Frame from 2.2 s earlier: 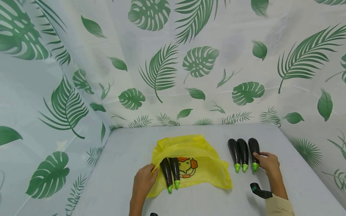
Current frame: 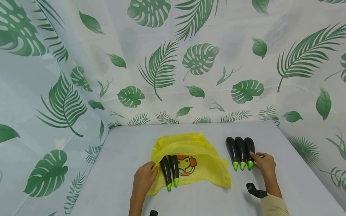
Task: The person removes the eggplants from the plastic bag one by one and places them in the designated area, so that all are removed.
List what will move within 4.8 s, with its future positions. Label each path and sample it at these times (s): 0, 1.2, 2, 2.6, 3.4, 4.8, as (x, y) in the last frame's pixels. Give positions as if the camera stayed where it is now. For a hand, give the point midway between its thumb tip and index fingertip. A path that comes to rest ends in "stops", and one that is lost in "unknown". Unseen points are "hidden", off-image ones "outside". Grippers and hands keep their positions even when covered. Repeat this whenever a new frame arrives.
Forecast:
right hand: (260, 153) (205, 163) (187, 167) (183, 164) (180, 166) (187, 171)

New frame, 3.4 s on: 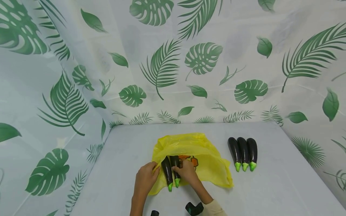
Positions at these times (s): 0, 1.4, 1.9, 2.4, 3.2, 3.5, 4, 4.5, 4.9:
dark purple eggplant with green stem: (176, 169) (181, 172) (184, 178) (193, 170) (236, 144) (253, 144) (259, 147) (264, 150) (265, 152)
right hand: (181, 166) (189, 172) (192, 178) (201, 171) (246, 146) (260, 146) (267, 150) (270, 152) (271, 153)

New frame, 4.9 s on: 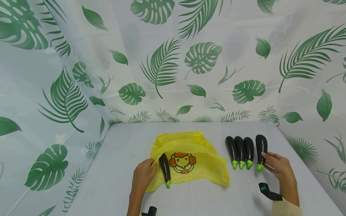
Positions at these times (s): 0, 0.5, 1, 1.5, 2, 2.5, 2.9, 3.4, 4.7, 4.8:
right hand: (267, 152) (267, 155) (267, 154) (266, 154) (267, 154) (267, 154) (269, 151) (264, 137) (184, 165) (183, 165)

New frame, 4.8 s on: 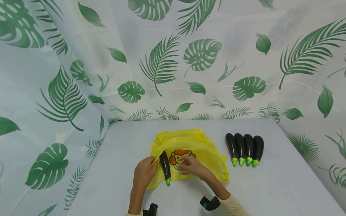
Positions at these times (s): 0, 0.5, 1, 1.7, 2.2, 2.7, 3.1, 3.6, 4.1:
dark purple eggplant with green stem: (165, 166) (165, 166) (165, 166) (166, 165) (166, 165) (168, 165) (168, 166) (171, 170) (181, 174)
right hand: (183, 163) (180, 161) (176, 163) (172, 164) (172, 165) (174, 162) (174, 163) (177, 169) (187, 173)

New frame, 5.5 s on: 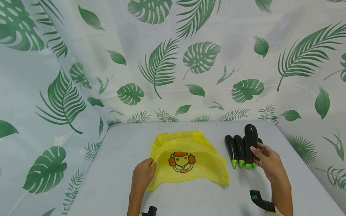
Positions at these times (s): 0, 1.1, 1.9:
dark purple eggplant with green stem: (251, 144) hidden (268, 154)

